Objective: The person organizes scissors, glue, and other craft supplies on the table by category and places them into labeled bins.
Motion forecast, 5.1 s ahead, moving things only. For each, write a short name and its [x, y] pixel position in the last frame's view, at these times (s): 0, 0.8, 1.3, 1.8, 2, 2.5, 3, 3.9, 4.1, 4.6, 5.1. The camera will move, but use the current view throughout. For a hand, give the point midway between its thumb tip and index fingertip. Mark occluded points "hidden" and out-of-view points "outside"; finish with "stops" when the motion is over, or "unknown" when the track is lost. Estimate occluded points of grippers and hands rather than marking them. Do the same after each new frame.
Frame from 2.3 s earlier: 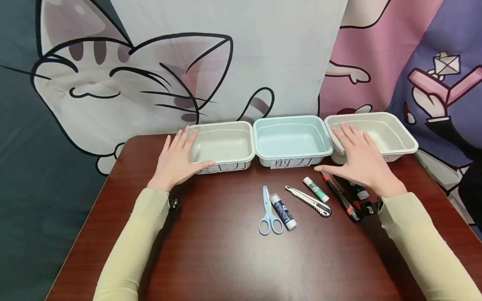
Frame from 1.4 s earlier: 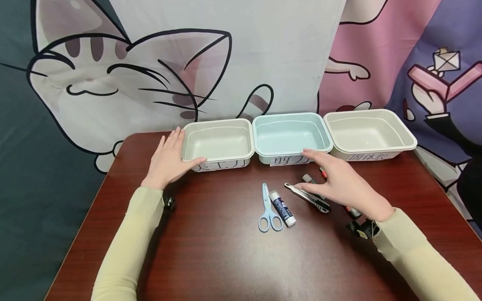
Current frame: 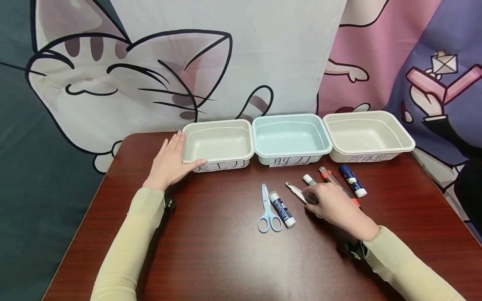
white and black utility knife: [305, 197] [304, 194] [299, 178] [287, 150] [281, 139] [263, 118] [241, 115] [218, 132] [220, 139] [223, 147] [223, 147]
right hand: [305, 201] [306, 198] [301, 181] [291, 154] [284, 142] [265, 120] [242, 117] [219, 133] [220, 136] [219, 123] [230, 109]

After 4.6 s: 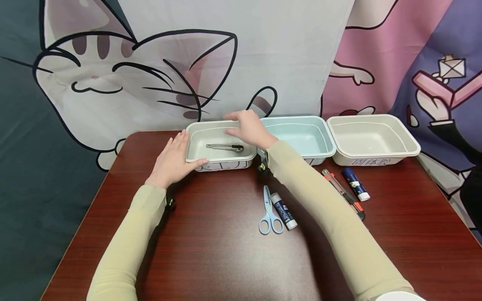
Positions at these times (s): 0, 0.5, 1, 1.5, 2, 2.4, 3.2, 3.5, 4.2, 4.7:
right hand: [223, 124] [234, 109] [255, 114] [274, 124] [292, 130] [301, 134] [323, 151] [329, 160] [334, 171] [337, 180]

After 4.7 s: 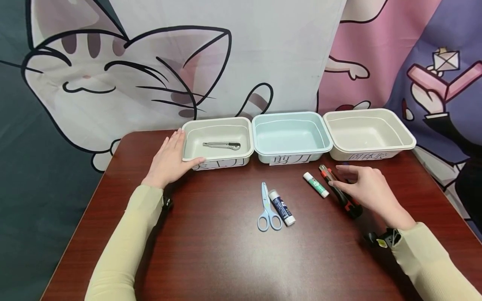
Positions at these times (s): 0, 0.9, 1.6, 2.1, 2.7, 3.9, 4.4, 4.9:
red and black utility knife: [340, 191] [340, 191] [338, 188] [337, 188] [338, 184] [325, 177] [315, 172] [301, 169]
right hand: [334, 176] [335, 183] [335, 185] [335, 184] [337, 179] [325, 175] [314, 172] [300, 167]

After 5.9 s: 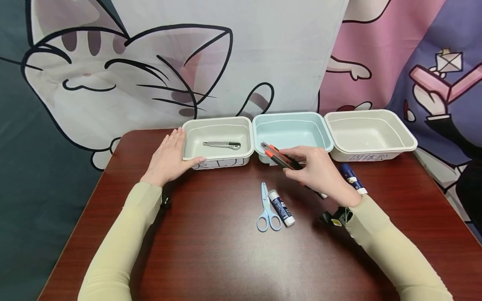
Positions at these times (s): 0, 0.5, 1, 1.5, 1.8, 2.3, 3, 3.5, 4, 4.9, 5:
red and black utility knife: [285, 162] [262, 154] [244, 143] [231, 119] [223, 112] [221, 132] [222, 151] stops
right hand: [283, 160] [259, 153] [243, 142] [227, 115] [218, 108] [216, 129] [218, 135] [219, 127] [232, 124] [260, 145] [263, 150]

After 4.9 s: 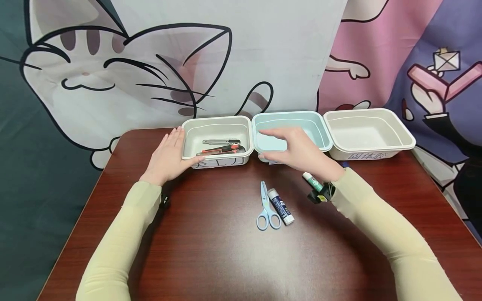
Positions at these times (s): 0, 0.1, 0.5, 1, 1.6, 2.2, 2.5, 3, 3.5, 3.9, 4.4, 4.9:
light blue scissors: [267, 208] [267, 208] [267, 208] [267, 208] [266, 208] [265, 208] [260, 208] [246, 212] stops
right hand: [260, 144] [262, 149] [268, 177] [264, 214] [258, 226] [256, 224] [252, 226] [245, 225] [251, 221] [251, 221] [252, 220] [254, 227]

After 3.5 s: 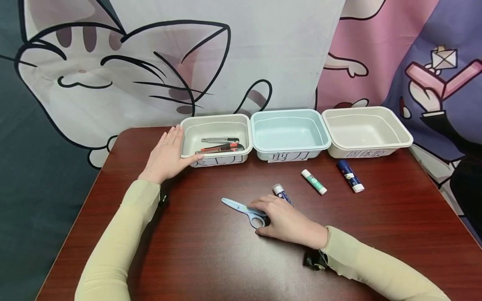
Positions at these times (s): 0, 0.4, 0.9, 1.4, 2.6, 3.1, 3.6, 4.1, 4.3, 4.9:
light blue scissors: [247, 210] [247, 209] [247, 210] [247, 213] [249, 189] [263, 176] [280, 161] [294, 137] [296, 131] [294, 116]
right hand: [251, 219] [251, 219] [251, 218] [253, 225] [256, 201] [268, 185] [285, 170] [299, 147] [302, 140] [299, 125]

